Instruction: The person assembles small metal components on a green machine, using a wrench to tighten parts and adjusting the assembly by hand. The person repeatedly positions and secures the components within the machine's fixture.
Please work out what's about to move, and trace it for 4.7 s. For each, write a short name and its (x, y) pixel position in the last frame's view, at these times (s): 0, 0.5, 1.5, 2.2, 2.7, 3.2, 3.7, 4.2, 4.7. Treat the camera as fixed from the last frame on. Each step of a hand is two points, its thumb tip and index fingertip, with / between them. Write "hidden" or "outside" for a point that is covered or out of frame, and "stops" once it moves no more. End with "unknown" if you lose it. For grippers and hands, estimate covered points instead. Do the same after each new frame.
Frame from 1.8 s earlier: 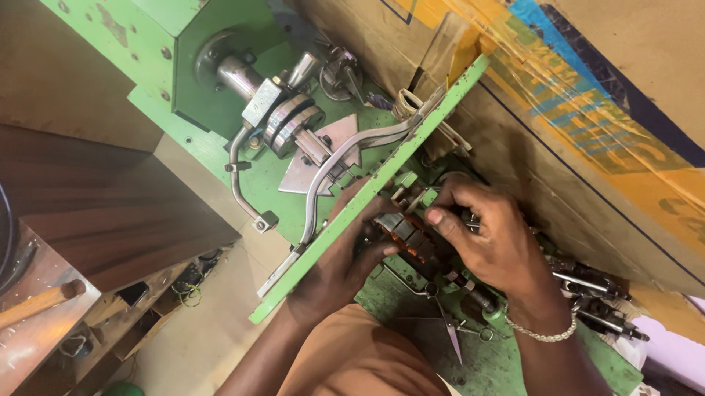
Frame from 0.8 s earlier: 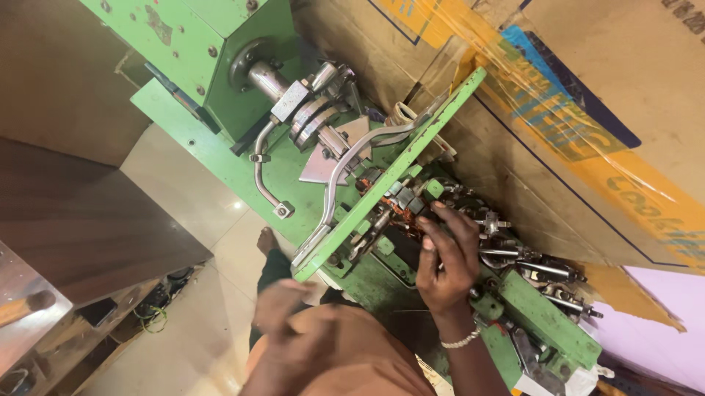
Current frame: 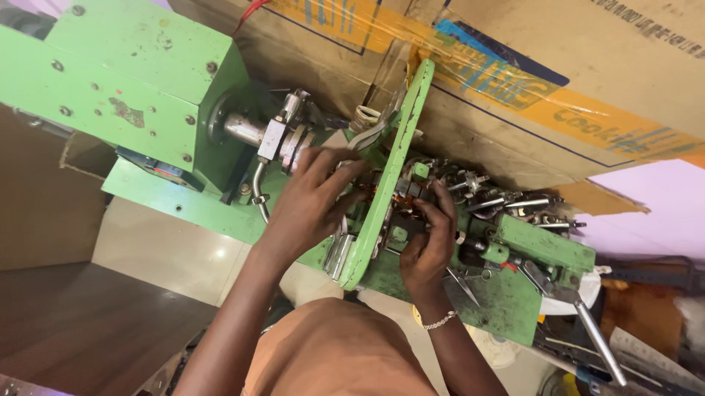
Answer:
left hand: (353, 199)/(363, 171) (393, 201)/(412, 173) (394, 202)/(400, 148) (391, 200)/(398, 166) (392, 204)/(406, 152) (393, 204)/(409, 164) (394, 207)/(413, 170) (395, 210)/(402, 148) (399, 207)/(397, 152)
right hand: (429, 231)/(422, 202) (427, 228)/(421, 203) (451, 164)/(437, 153) (418, 174)/(414, 169) (410, 169)/(405, 160) (421, 158)/(423, 159) (455, 138)/(453, 145) (428, 187)/(414, 175) (440, 174)/(446, 171)

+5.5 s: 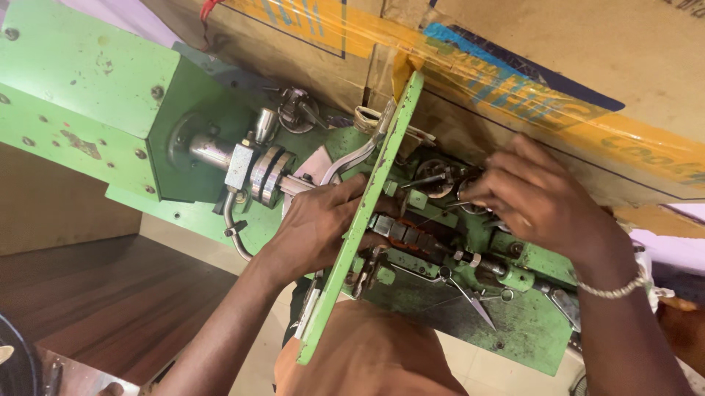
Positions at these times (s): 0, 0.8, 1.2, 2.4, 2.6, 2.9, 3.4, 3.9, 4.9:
right hand: (479, 186)/(475, 194) (484, 223)/(477, 216) (422, 231)/(428, 218) (462, 232)/(458, 218) (422, 231)/(421, 210) (421, 221)/(425, 210) (410, 213)/(414, 200) (464, 170)/(460, 170) (467, 210)/(469, 211)

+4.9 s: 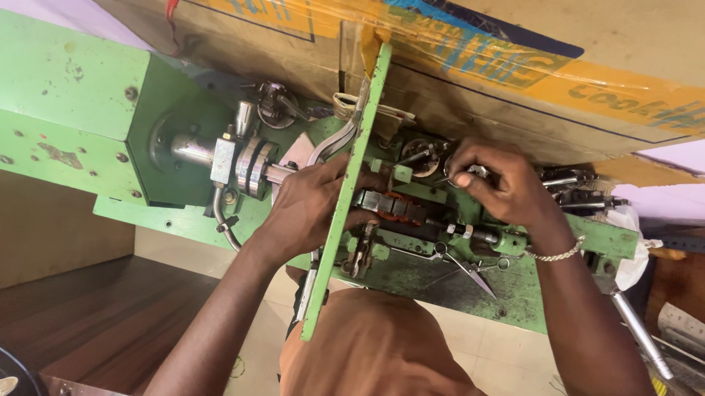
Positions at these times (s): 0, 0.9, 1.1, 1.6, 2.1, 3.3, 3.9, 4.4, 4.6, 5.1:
copper-wound motor stator: (389, 206) (388, 210) (377, 207) (373, 203) (385, 204) (360, 208) (357, 217) (348, 201) stops
steel clamp lever handle: (642, 334) (642, 334) (642, 334) hidden hidden hidden hidden hidden (607, 309) (598, 317)
left hand: (373, 222)/(377, 185) (368, 222)/(364, 174) (316, 222)/(298, 184) (272, 248)/(274, 241) (388, 198)/(387, 175) (382, 194)/(376, 156) (364, 193)/(362, 158) (351, 201)/(347, 177) (299, 223)/(319, 207) (231, 219)/(265, 214)
right hand: (458, 177)/(460, 178) (399, 226)/(413, 188) (390, 219)/(409, 186) (391, 210)/(407, 183) (392, 202)/(402, 175) (369, 207)/(375, 179) (368, 208)/(376, 184) (559, 223)/(565, 210) (601, 275)/(604, 276) (587, 319)/(584, 322)

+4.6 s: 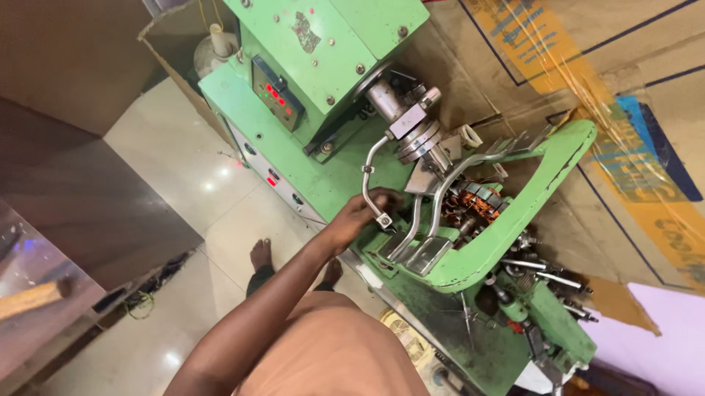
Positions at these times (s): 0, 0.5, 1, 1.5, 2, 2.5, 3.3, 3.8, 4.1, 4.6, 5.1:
copper-wound motor stator: (476, 207) (476, 207) (476, 207) (466, 180) (468, 182) (470, 193) (467, 193) (458, 188) (467, 191) (474, 198) (450, 189)
curved steel winding arm on spindle: (367, 169) (367, 169) (367, 169) (364, 156) (424, 68) (365, 143) (363, 154) stops
steel clamp lever handle: (553, 385) (531, 386) hidden hidden hidden hidden hidden hidden hidden hidden hidden
left hand: (381, 201)/(394, 199) (319, 168)/(347, 180) (359, 159)/(371, 163) (394, 85)/(427, 86) (367, 158)/(365, 129) (448, 138)/(449, 135) (386, 249)/(399, 217) (327, 235)/(329, 196) (222, 197)/(244, 202) (227, 163)/(226, 157) (204, 157)/(210, 145)
right hand: (562, 354)/(561, 357) (534, 389)/(528, 392) (561, 324)/(563, 322) (453, 176)/(470, 151) (449, 180)/(477, 155) (471, 182)/(486, 172) (471, 161)/(467, 162) (480, 164)/(477, 164) (487, 170)/(491, 171) (495, 179)/(500, 183) (487, 175)/(489, 167)

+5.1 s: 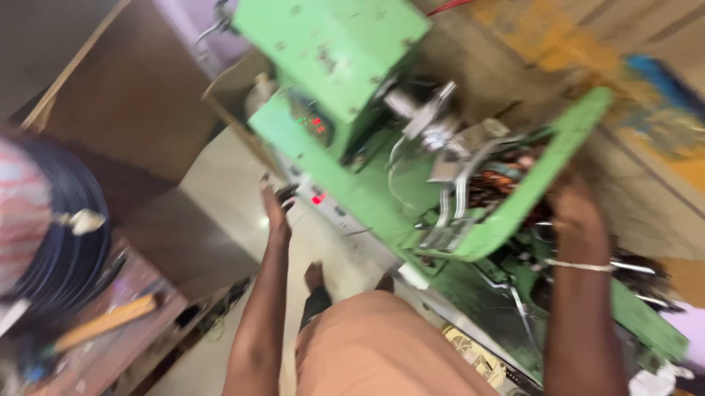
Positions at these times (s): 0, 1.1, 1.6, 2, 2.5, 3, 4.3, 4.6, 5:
copper-wound motor stator: (498, 185) (523, 190) (527, 182) (524, 185) (521, 189) (528, 194) (521, 188) (522, 185) (528, 187)
left hand: (264, 184)/(268, 174) (363, 270)/(359, 263) (367, 277)/(363, 273) (376, 282)/(374, 278) (365, 290)/(365, 276) (338, 287)/(335, 284) (354, 289)/(342, 259) (350, 297)/(347, 288) (347, 296)/(344, 289)
right hand: (535, 166)/(537, 158) (548, 166)/(540, 166) (564, 171)/(557, 165) unknown

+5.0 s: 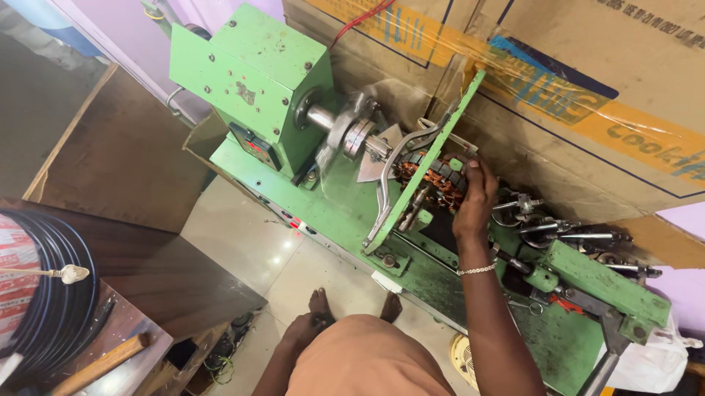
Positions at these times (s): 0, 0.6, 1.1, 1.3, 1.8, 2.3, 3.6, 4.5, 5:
left hand: (325, 324)/(323, 318) (324, 322)/(324, 316) (323, 322)/(323, 316) (322, 322)/(322, 316) (332, 306)/(327, 312) (326, 317)/(324, 310) (326, 310)/(326, 309) (329, 315)/(322, 290) (329, 313)/(328, 295)
right hand: (474, 163)/(454, 154) (476, 163)/(461, 153) (476, 166)/(458, 156) (485, 168)/(466, 159) (484, 175)/(473, 167) (481, 171)/(464, 167) (491, 172)/(484, 165) (485, 171)/(482, 165) (486, 170)/(480, 162)

